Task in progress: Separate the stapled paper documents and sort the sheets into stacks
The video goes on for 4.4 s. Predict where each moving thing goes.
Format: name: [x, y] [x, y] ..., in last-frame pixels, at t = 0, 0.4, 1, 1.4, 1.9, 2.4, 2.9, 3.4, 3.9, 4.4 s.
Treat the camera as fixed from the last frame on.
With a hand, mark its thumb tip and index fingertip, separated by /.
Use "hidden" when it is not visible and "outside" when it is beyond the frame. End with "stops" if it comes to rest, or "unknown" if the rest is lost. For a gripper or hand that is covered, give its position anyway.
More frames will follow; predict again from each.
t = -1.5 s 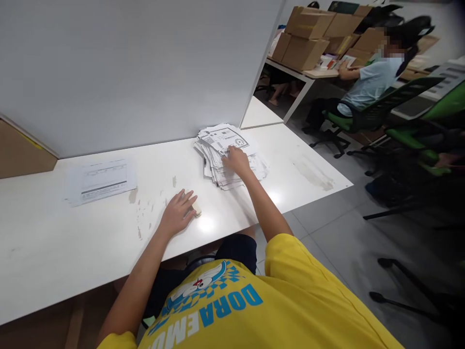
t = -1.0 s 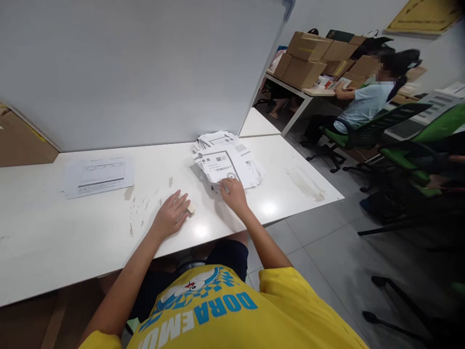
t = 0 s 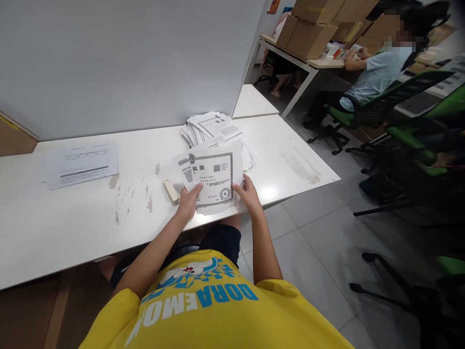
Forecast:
bordered certificate sheet with round seal: [215, 178] [230, 175] [223, 218] [225, 219] [222, 218] [224, 214] hidden hidden hidden hidden
paper sheet with lines of bold text: hidden hidden [235, 165] [234, 166] [249, 126] [240, 146] [224, 209] [213, 193] [217, 191] [213, 203]
bordered certificate sheet with QR code: [184, 169] [194, 170] [204, 119] [213, 128] [213, 128] hidden hidden hidden hidden hidden
blank-backed white paper sheet: hidden hidden hidden hidden [220, 128] [211, 141] [218, 143] stops
left hand: [201, 182]/[199, 180] [194, 169]/[197, 171] [198, 112]/[192, 114] [220, 201]/[214, 182] [218, 209]/[207, 188] [214, 198]/[208, 184] [212, 200]/[215, 186] [209, 197]/[189, 169] [197, 188]/[196, 183] [195, 190]/[192, 188]
right hand: [233, 184]/[236, 175] [250, 182]/[250, 182] [246, 182]/[243, 179] [246, 185]/[246, 179] [257, 148]/[258, 143] [254, 158]/[254, 159] [238, 218]/[243, 209] [244, 205]/[234, 192] [242, 185]/[241, 170] [238, 196]/[239, 191]

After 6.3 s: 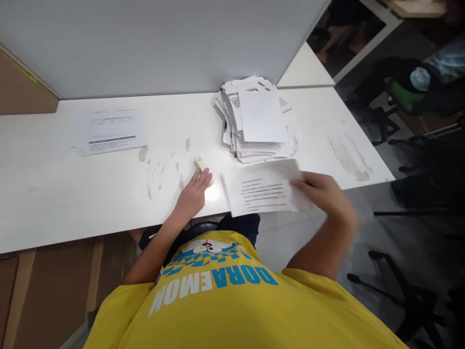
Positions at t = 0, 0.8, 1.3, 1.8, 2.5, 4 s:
paper sheet with lines of bold text: [264, 188] [107, 140] [102, 134] [104, 129] stops
blank-backed white paper sheet: [262, 116] [262, 116] [262, 116] [262, 116] [267, 109] [256, 170]
left hand: [199, 189]/[212, 175] [194, 189]/[200, 184] [199, 192]/[202, 194] [200, 186]/[205, 171] [210, 180]/[213, 183] [235, 153]/[226, 156]
right hand: [291, 181]/[293, 186] [133, 132]/[139, 129] [129, 146]/[135, 140] [143, 138]/[141, 115] [273, 132]/[265, 133] [281, 169]/[280, 156]

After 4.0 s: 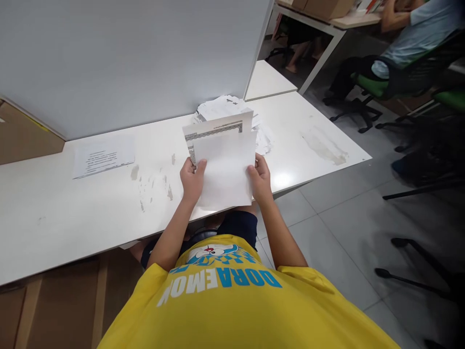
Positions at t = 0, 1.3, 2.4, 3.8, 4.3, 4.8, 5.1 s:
cream stapler: hidden [185, 176] [192, 184] hidden hidden [187, 182] [187, 182]
blank-backed white paper sheet: [224, 171] [219, 181] [230, 197] hidden [191, 194] [102, 162] [106, 156]
left hand: [205, 160]/[202, 165] [206, 175]/[203, 160] [193, 190]/[198, 185] [195, 195]/[200, 186] [155, 195]/[163, 181] [86, 149]/[94, 147] [90, 144]/[93, 137]
right hand: [247, 167]/[247, 157] [238, 177]/[235, 170] [226, 211]/[228, 207] unknown

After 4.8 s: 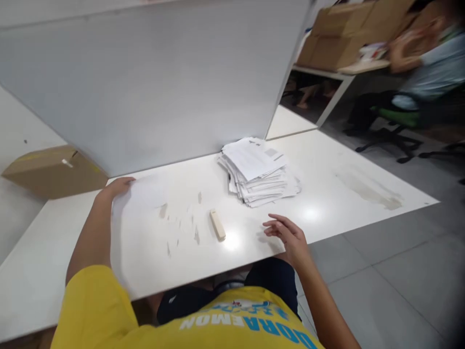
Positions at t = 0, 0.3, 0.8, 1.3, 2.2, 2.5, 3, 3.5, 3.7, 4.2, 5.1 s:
printed form sheets with signature lines: [252, 158] [252, 158] [254, 155] [255, 156] [259, 152] [268, 167] [266, 226] [263, 221] [280, 216] [285, 219] [260, 258]
left hand: [130, 183]/[136, 181] [133, 179]/[136, 173] [139, 229]/[143, 219] [134, 236]/[141, 221] unknown
right hand: [276, 220]/[270, 216] [280, 203]/[274, 198] [266, 175]/[258, 171] [266, 173]/[257, 168] [278, 166]/[268, 164] [293, 187]/[282, 182] [292, 261]/[278, 257] [295, 249]/[289, 229] [301, 228]/[296, 224] [305, 218]/[299, 211] [284, 249]/[274, 240]

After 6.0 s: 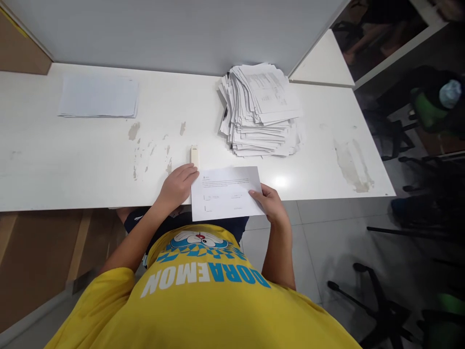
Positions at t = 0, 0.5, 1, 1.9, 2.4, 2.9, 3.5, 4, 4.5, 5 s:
printed form sheets with signature lines: [227, 192] [258, 179] [199, 150] [89, 95] stops
left hand: [190, 178]/[201, 175] [186, 181]/[182, 157] unknown
right hand: [249, 189]/[244, 186] [277, 183]/[279, 182] [229, 168]/[230, 156] [249, 140]/[251, 129] [248, 118]/[261, 108] [252, 107]/[270, 98] [262, 118]/[278, 112] [261, 113]/[277, 105] [259, 110]/[268, 109] [262, 108]/[265, 115]

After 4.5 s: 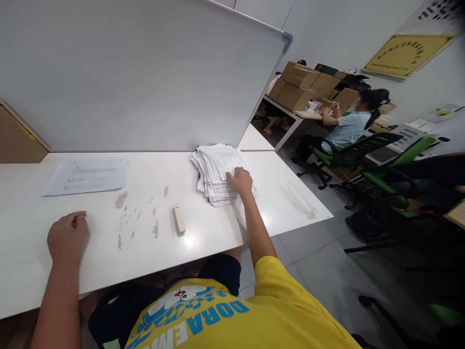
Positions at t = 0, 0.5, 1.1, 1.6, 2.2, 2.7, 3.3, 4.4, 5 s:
densely printed paper sheets: [228, 160] [228, 160] [226, 161] [221, 170] [204, 215] [214, 213] [228, 233] [229, 227] [217, 250]
left hand: [80, 218]/[88, 215] [80, 218]/[87, 215] [81, 218]/[88, 215] [122, 226]/[123, 212] [195, 235]/[198, 226] [195, 229]/[194, 224] [171, 233]/[170, 227] [194, 237]/[198, 231] [178, 253]/[176, 239]
right hand: [228, 173]/[234, 171] [230, 172]/[233, 176] [228, 174]/[227, 174] [229, 192]/[223, 188] [211, 255]/[202, 251] [235, 244]/[244, 228] [253, 238]/[255, 231] [242, 228]/[242, 222] [238, 245]/[233, 237]

